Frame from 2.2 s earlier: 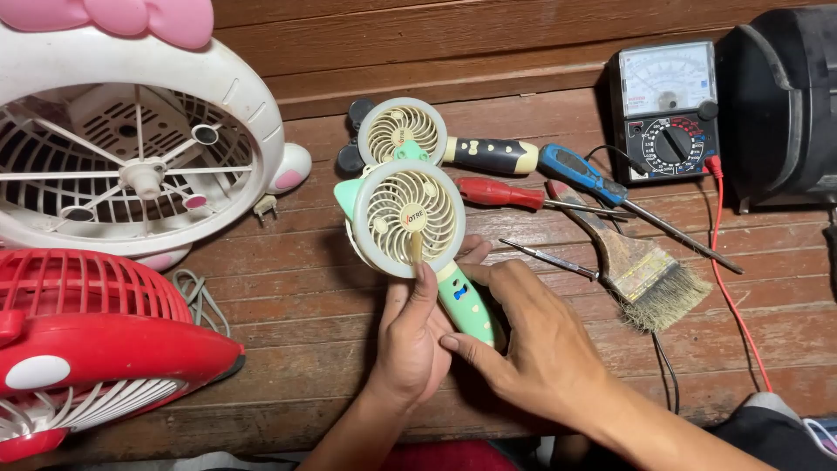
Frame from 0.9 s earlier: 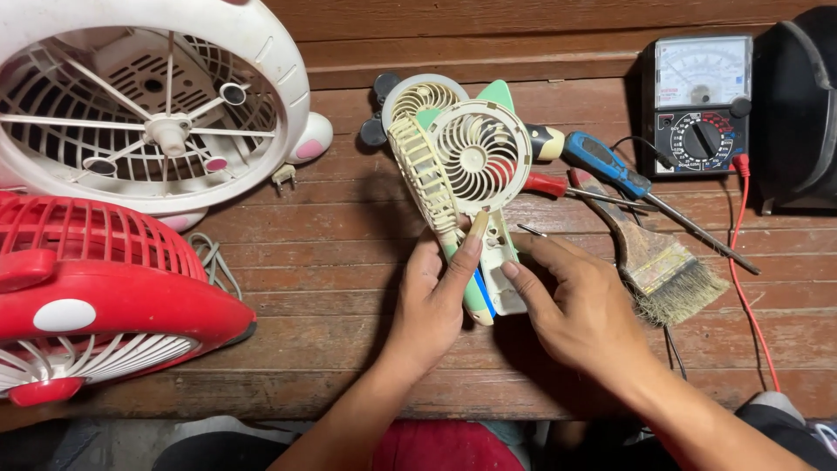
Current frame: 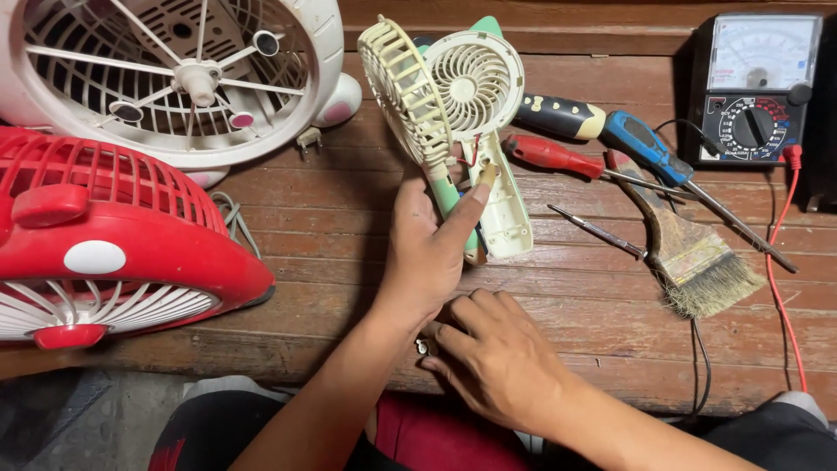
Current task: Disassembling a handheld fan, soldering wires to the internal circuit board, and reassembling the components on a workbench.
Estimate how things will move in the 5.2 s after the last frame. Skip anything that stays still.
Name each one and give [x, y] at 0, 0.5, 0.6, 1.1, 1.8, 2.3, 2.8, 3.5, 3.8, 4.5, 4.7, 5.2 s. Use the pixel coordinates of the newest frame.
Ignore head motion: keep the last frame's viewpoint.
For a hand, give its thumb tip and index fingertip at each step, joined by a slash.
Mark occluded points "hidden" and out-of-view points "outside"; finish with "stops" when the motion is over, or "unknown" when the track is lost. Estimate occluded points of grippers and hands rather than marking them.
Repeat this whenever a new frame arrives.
handheld fan body with blades, circuit board and blue battery: [421, 131] [444, 148] [459, 153] [499, 190] [521, 200] [526, 199] [546, 214] [558, 220] [538, 205] [494, 193] [479, 194] [465, 198]
handheld fan front cover with green ears: [476, 131] [500, 133] [518, 138] [568, 178] [589, 177] [591, 183] [603, 129] [608, 121] [613, 156] [559, 175] [553, 176] [551, 176]
small white plastic piece: [422, 345] [497, 331] [554, 274] [571, 231] hidden hidden hidden hidden hidden hidden hidden hidden
left hand: [486, 185]/[466, 175] [497, 217]/[473, 189] [513, 226]/[488, 182] [543, 260]/[515, 212] [550, 268]/[527, 224] [545, 272]/[525, 240] [551, 280]/[530, 249] [551, 282]/[530, 255] [555, 275]/[538, 230] [545, 256]/[530, 206] [537, 256]/[523, 207] [528, 255]/[514, 206]
right hand: [423, 359]/[437, 339] [500, 342]/[488, 318] [556, 288]/[553, 258] [570, 238]/[576, 224] [555, 246]/[567, 230] [566, 234]/[574, 231] [572, 244]/[566, 220] [590, 240]/[593, 207] [572, 243]/[598, 214] [552, 256]/[569, 227] [543, 264]/[556, 227] [536, 270]/[558, 233]

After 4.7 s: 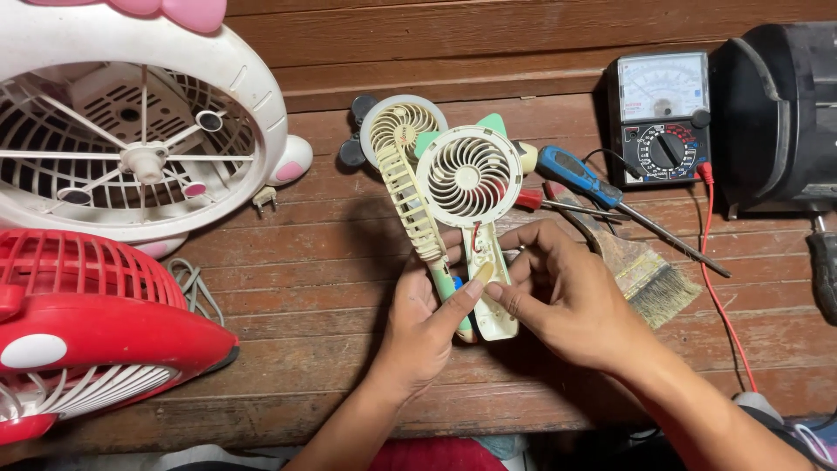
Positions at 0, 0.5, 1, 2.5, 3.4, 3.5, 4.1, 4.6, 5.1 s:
handheld fan body with blades, circuit board and blue battery: [421, 229] [410, 233] [406, 228] [411, 269] [484, 253] [495, 253] [505, 261] stops
handheld fan front cover with green ears: [475, 209] [473, 210] [485, 203] [485, 194] [436, 209] stops
left hand: [479, 281]/[465, 236] [471, 281]/[459, 236] [469, 284]/[472, 237] [491, 298]/[481, 270] [506, 318]/[533, 292] [501, 318]/[524, 310] [514, 325]/[537, 316] [507, 320]/[537, 314] [523, 351]/[539, 311]
right hand: [490, 288]/[499, 252] [482, 294]/[499, 257] [478, 305]/[495, 260] [535, 257]/[535, 216] [520, 281]/[534, 223] [522, 269]/[540, 202] [520, 266]/[537, 202] [515, 261]/[524, 211] [517, 261]/[531, 190]

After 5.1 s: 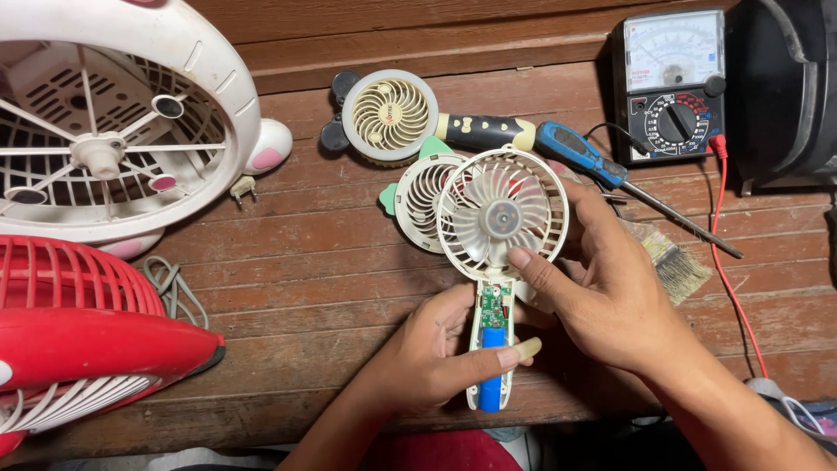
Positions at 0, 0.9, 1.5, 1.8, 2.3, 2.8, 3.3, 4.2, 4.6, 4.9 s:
handheld fan body with blades, circuit board and blue battery: [500, 254] [497, 253] [495, 254] [496, 253] [409, 234] [399, 264] [400, 260] [326, 244] [370, 251] [397, 256]
handheld fan front cover with green ears: [422, 207] [422, 207] [422, 207] [422, 207] [422, 207] [422, 207] [422, 207] [422, 207] [463, 219] [457, 216]
left hand: [522, 355]/[539, 309] [518, 348]/[529, 316] [521, 351]/[529, 312] [523, 349]/[530, 313] [492, 284]/[473, 233] [410, 304]/[448, 226] [375, 290]/[445, 274] [263, 272]/[306, 201] [416, 244]/[400, 205] [448, 256]/[447, 230]
right hand: [515, 256]/[530, 177] [514, 260]/[533, 174] [514, 256]/[528, 177] [515, 254]/[526, 176] [476, 312]/[510, 199] [501, 269]/[487, 225] [499, 268]/[468, 233] [538, 252]/[527, 219] [487, 265]/[504, 255] [467, 277]/[481, 262]

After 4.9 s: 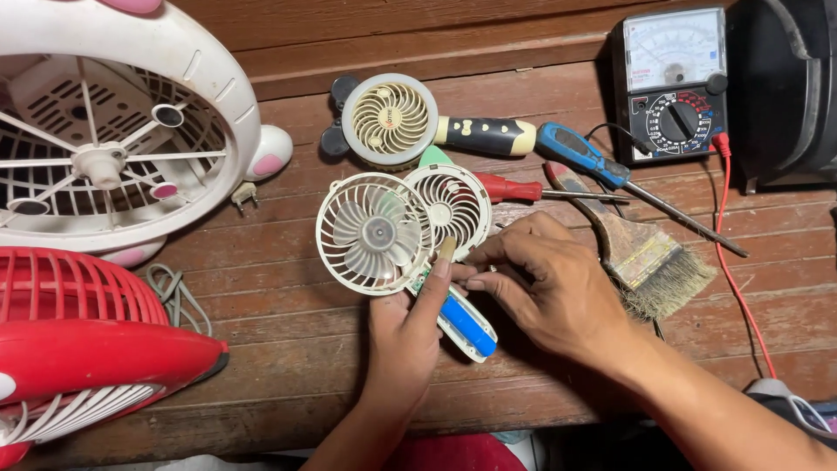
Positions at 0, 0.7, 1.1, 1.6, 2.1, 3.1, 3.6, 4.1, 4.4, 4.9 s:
handheld fan body with blades, circuit board and blue battery: [399, 259] [398, 257] [418, 259] [415, 259] [413, 259] [398, 260] stops
handheld fan front cover with green ears: [458, 220] [454, 229] [462, 226] [463, 229] [463, 229] [441, 232] [445, 237] [451, 238] [460, 248] [461, 251]
left hand: [450, 258]/[448, 232] [446, 255]/[446, 226] [462, 270]/[469, 240] [457, 265]/[465, 240] [454, 264]/[461, 238] [458, 271]/[456, 257] [459, 276]/[455, 279] [459, 276]/[459, 275] [463, 277]/[463, 281] [464, 280]/[462, 283]
right hand: [470, 279]/[484, 264] [489, 271]/[511, 230] [484, 280]/[504, 230] [486, 276]/[492, 221] [486, 269]/[476, 258] [474, 286]/[491, 292] [467, 294]/[485, 293] [473, 290]/[481, 280] [475, 290]/[481, 292] [473, 298]/[479, 294]

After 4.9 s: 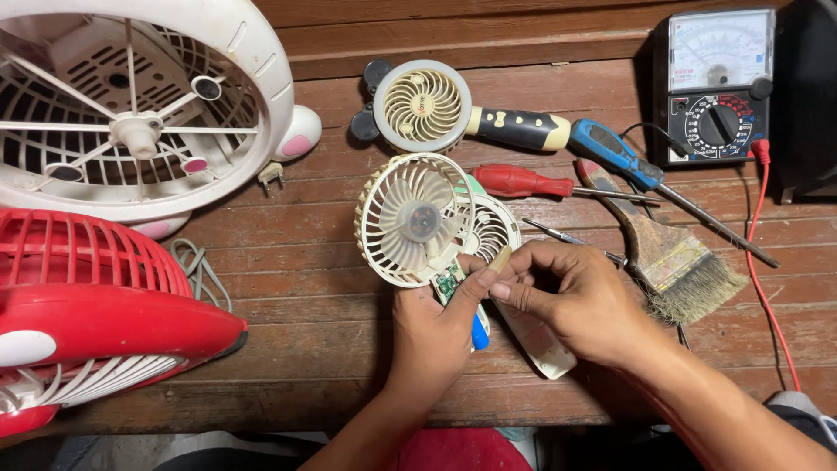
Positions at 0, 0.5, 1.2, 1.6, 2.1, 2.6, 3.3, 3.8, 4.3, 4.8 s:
handheld fan body with blades, circuit board and blue battery: [428, 249] [425, 249] [424, 248] [419, 244] [439, 251] [440, 252] [448, 264] [435, 255] [419, 246] [434, 248]
handheld fan front cover with green ears: [496, 241] [494, 241] [496, 255] [495, 260] [514, 230] [493, 227] [492, 225] [494, 225] [512, 225] [501, 228]
left hand: [488, 272]/[485, 275] [489, 272]/[487, 273] [492, 273]/[470, 256] [474, 260]/[458, 233] [423, 269]/[446, 225] [419, 284]/[478, 259] [479, 309]/[467, 260] [443, 320]/[480, 278] [383, 297]/[384, 229] [400, 307]/[377, 250]
right hand: [493, 291]/[500, 288] [491, 291]/[499, 290] [493, 293]/[495, 292] [511, 279]/[507, 275] [535, 260]/[520, 244] [516, 271]/[509, 263] [507, 276]/[499, 263] [516, 274]/[506, 275] [553, 244]/[543, 250] [511, 269]/[514, 265]

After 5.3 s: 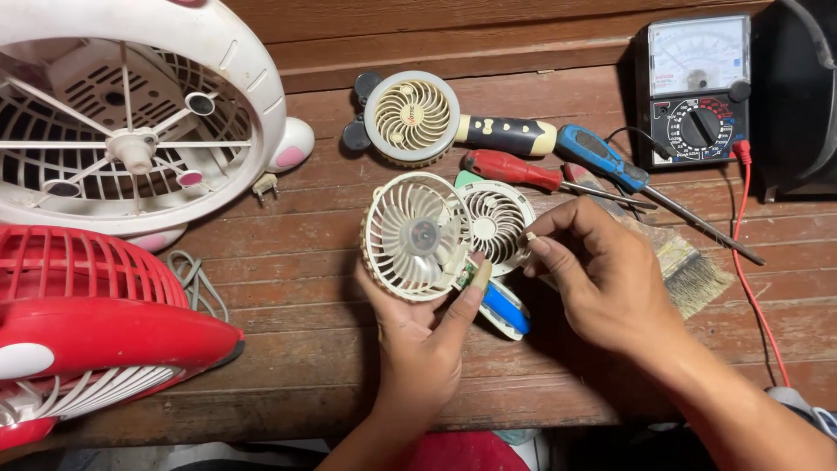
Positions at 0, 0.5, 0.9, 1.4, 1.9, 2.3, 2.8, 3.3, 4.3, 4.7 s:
handheld fan body with blades, circuit board and blue battery: [438, 255] [372, 252] [372, 260] [409, 263] [433, 267] [443, 271] [447, 269] [450, 269] [387, 247] [396, 236]
handheld fan front cover with green ears: [502, 233] [545, 211] [510, 244] [496, 243] [502, 234] [503, 228] [503, 224] [502, 221] [495, 302] [495, 302]
left hand: [480, 290]/[395, 238] [412, 272]/[304, 267] [417, 273]/[294, 278] [461, 294]/[358, 264] [446, 296]/[408, 250] [457, 306]/[417, 263] [464, 305]/[420, 265] [467, 310]/[422, 270] [370, 253]/[353, 230] [357, 258]/[342, 281]
right hand: [537, 242]/[536, 243] [573, 236]/[584, 232] [513, 275]/[519, 288] [477, 295]/[482, 294] [493, 285]/[492, 283] [502, 287]/[492, 282] [504, 283]/[497, 281] [499, 282]/[500, 280] [513, 278]/[526, 272] [772, 131]/outside

